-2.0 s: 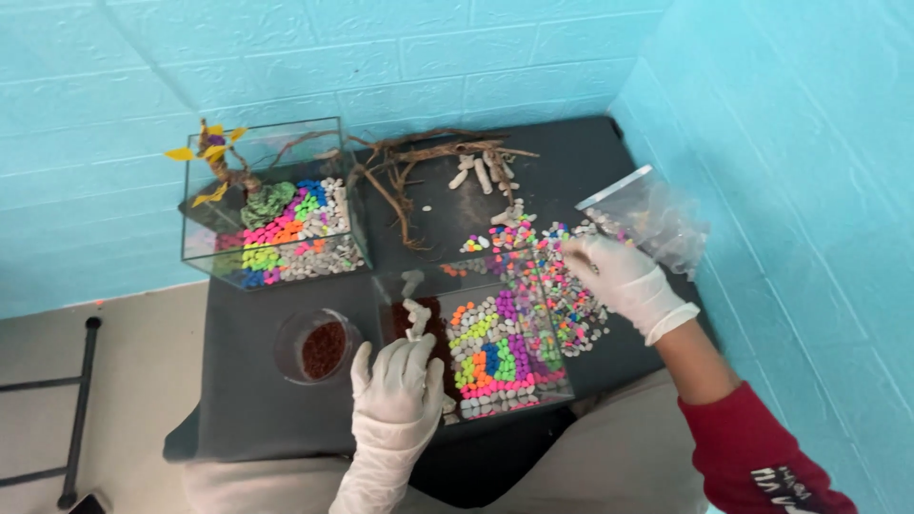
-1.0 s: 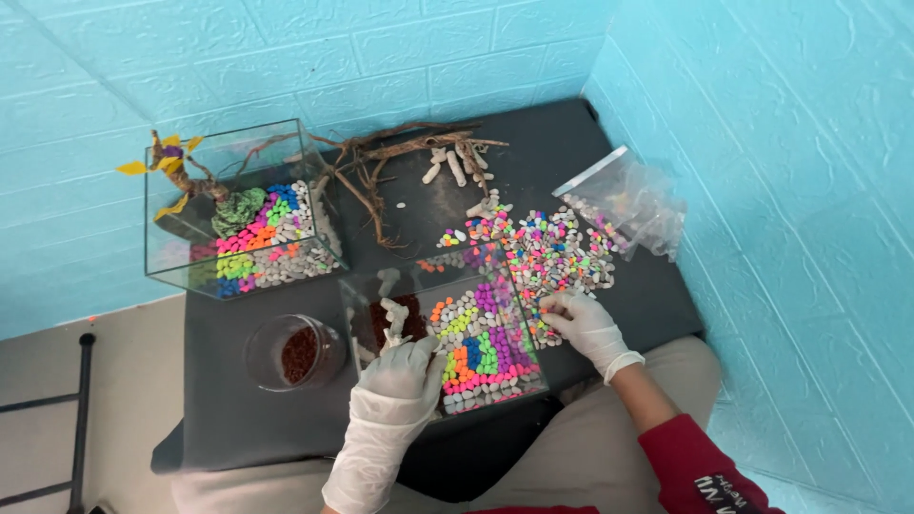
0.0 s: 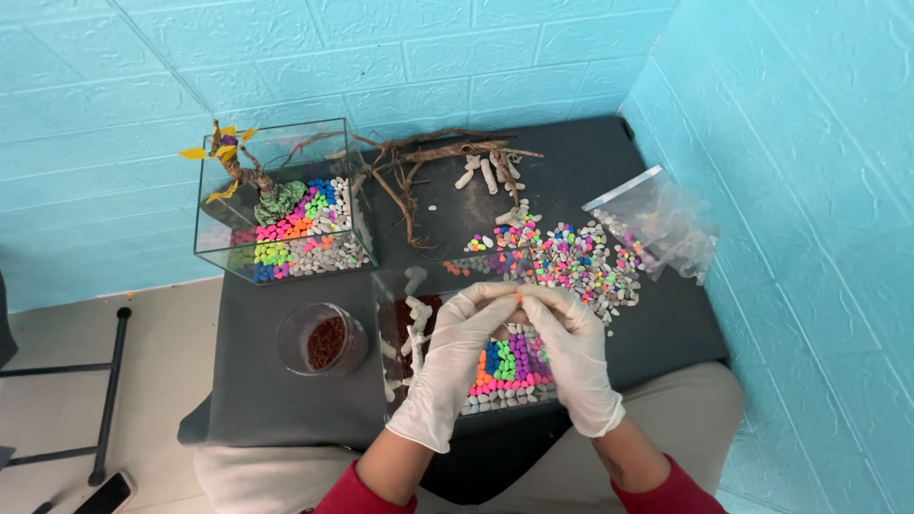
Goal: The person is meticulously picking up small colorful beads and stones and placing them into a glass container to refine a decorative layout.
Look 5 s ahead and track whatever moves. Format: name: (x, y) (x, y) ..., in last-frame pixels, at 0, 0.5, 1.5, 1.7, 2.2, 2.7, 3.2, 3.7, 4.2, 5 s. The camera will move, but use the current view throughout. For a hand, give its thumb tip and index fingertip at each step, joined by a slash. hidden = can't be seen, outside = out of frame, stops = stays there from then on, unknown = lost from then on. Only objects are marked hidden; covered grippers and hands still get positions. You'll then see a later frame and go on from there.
small orange pebble: hidden hidden hidden hidden hidden hidden hidden hidden (544, 291) (480, 295)
left hand: (518, 299)/(524, 288) (489, 300)/(492, 293) (476, 292)/(475, 304) (475, 294)/(475, 306) (473, 296)/(473, 307) (472, 299)/(471, 310) (469, 309)/(464, 310) (478, 298)/(467, 297) (512, 296)/(515, 285) (486, 301)/(484, 296)
right hand: (525, 299)/(518, 291) (552, 302)/(552, 288) (554, 304)/(554, 294) (554, 304)/(553, 295) (553, 304)/(553, 296) (556, 303)/(551, 296) (574, 304)/(558, 292) (551, 342)/(548, 331) (542, 297)/(547, 283) (550, 290)/(558, 267)

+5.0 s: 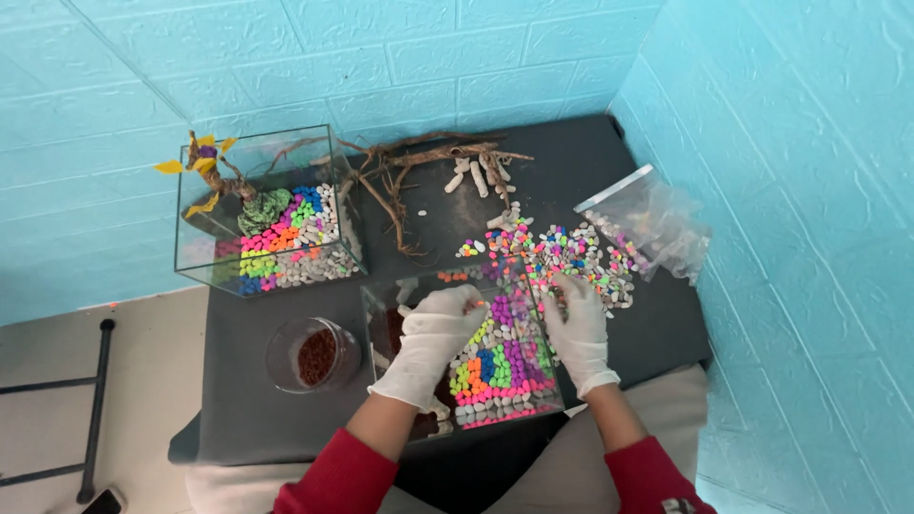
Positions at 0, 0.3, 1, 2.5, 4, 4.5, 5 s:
left hand: (482, 311)/(480, 305) (494, 306)/(489, 306) (468, 297)/(468, 309) (477, 302)/(479, 312) (613, 407)/(622, 392) (539, 325)/(543, 298) (484, 308)/(481, 298)
right hand: (546, 297)/(554, 274) (534, 298)/(542, 277) (536, 301)/(545, 282) (541, 300)/(542, 284) (538, 259)/(533, 245) (522, 251)/(521, 247) (528, 262)/(526, 252)

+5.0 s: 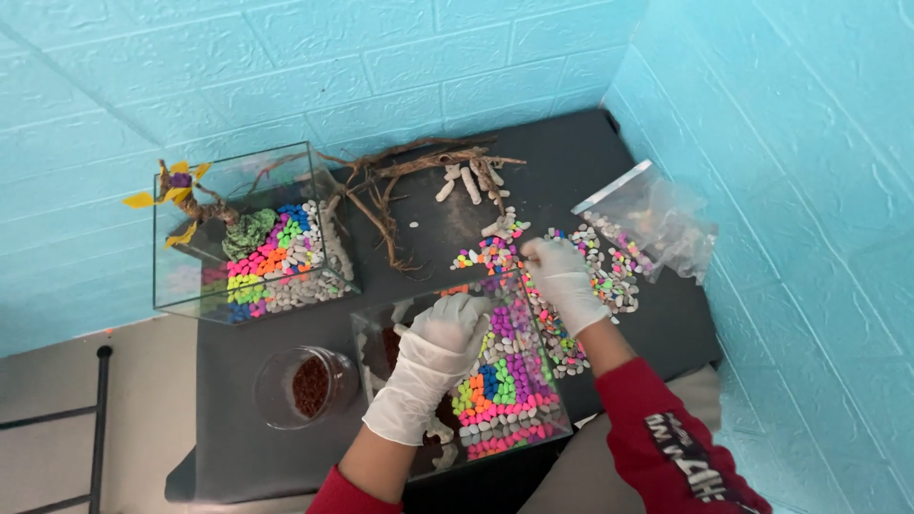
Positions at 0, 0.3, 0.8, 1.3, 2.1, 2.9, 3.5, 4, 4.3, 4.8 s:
small orange pebble: (531, 257) (536, 256) (524, 260) (486, 300) hidden hidden hidden hidden hidden hidden
left hand: (484, 322)/(481, 312) (480, 320)/(476, 312) (487, 317)/(480, 311) (490, 318)/(496, 302) (459, 319)/(466, 324) (470, 314)/(464, 325) (473, 310)/(469, 321) (469, 316)/(466, 324) (469, 316)/(465, 325) (456, 313)/(458, 321)
right hand: (528, 267)/(525, 256) (530, 262)/(523, 250) (524, 262)/(529, 256) (491, 302)/(493, 297) (541, 315)/(543, 286) (540, 320)/(539, 288) (539, 316)/(541, 289) (539, 322)/(539, 286) stops

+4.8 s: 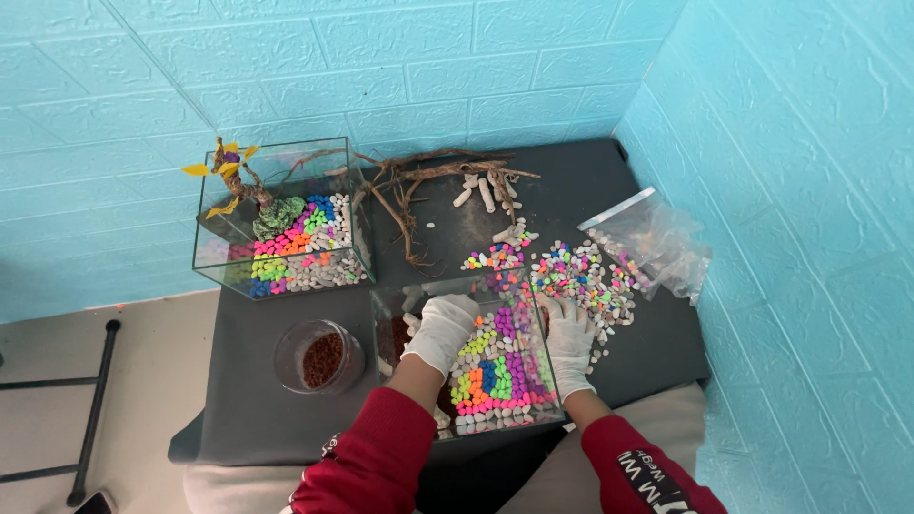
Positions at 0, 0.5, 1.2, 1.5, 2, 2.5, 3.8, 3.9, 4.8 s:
left hand: (462, 313)/(462, 321) (462, 313)/(464, 321) (472, 329)/(466, 332) (470, 322)/(465, 326) (484, 315)/(484, 306) (497, 312)/(496, 299) (472, 312)/(476, 322) stops
right hand: (538, 332)/(542, 298) (539, 330)/(543, 299) (552, 305)/(552, 289) (543, 288)/(552, 280) (554, 283)/(556, 281) (486, 316)/(494, 310) (548, 311)/(550, 303) stops

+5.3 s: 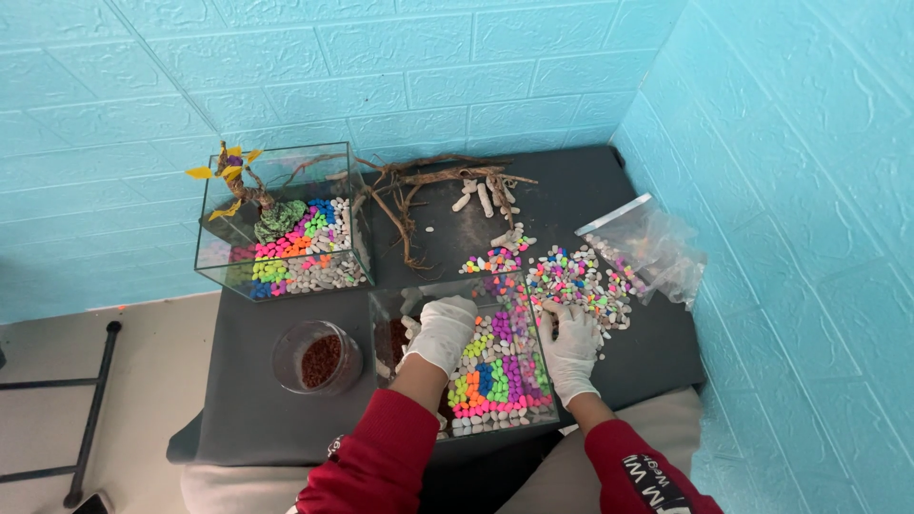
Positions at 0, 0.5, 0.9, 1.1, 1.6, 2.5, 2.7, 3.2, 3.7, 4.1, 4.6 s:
small orange pebble: hidden hidden hidden hidden hidden hidden (592, 298) (445, 313) hidden hidden hidden
left hand: (458, 318)/(461, 323) (465, 319)/(465, 324) (470, 314)/(470, 321) (478, 347)/(473, 335) (458, 368)/(452, 361) (460, 358)/(452, 337) (446, 344)/(441, 320) (416, 331)/(407, 300) (420, 331)/(412, 303) stops
right hand: (542, 317)/(544, 308) (542, 316)/(545, 309) (542, 317)/(543, 311) (549, 314)/(546, 305) (582, 308)/(578, 305) (590, 310)/(590, 303) (593, 305)/(591, 303) (449, 327)/(451, 326) (443, 328)/(446, 333) stops

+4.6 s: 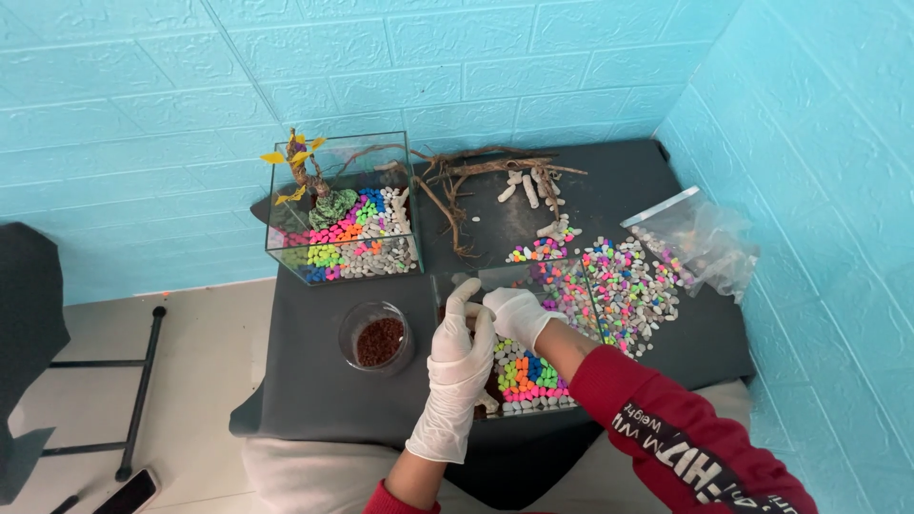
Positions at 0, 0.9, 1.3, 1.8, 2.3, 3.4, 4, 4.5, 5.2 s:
small orange pebble: hidden hidden hidden hidden (608, 300) hidden (493, 322) stops
left hand: (479, 317)/(474, 287) (479, 318)/(472, 288) (448, 311)/(461, 290) (506, 347)/(502, 317) (507, 347)/(506, 317) (478, 336)/(477, 308) (477, 342)/(478, 310) stops
right hand: (487, 314)/(491, 323) (495, 318)/(491, 318) (616, 268)/(607, 265) (610, 307)/(606, 311) (604, 310)/(609, 313) (499, 308)/(500, 307) (489, 310)/(492, 314) (500, 319)/(493, 318) (514, 319)/(504, 318)

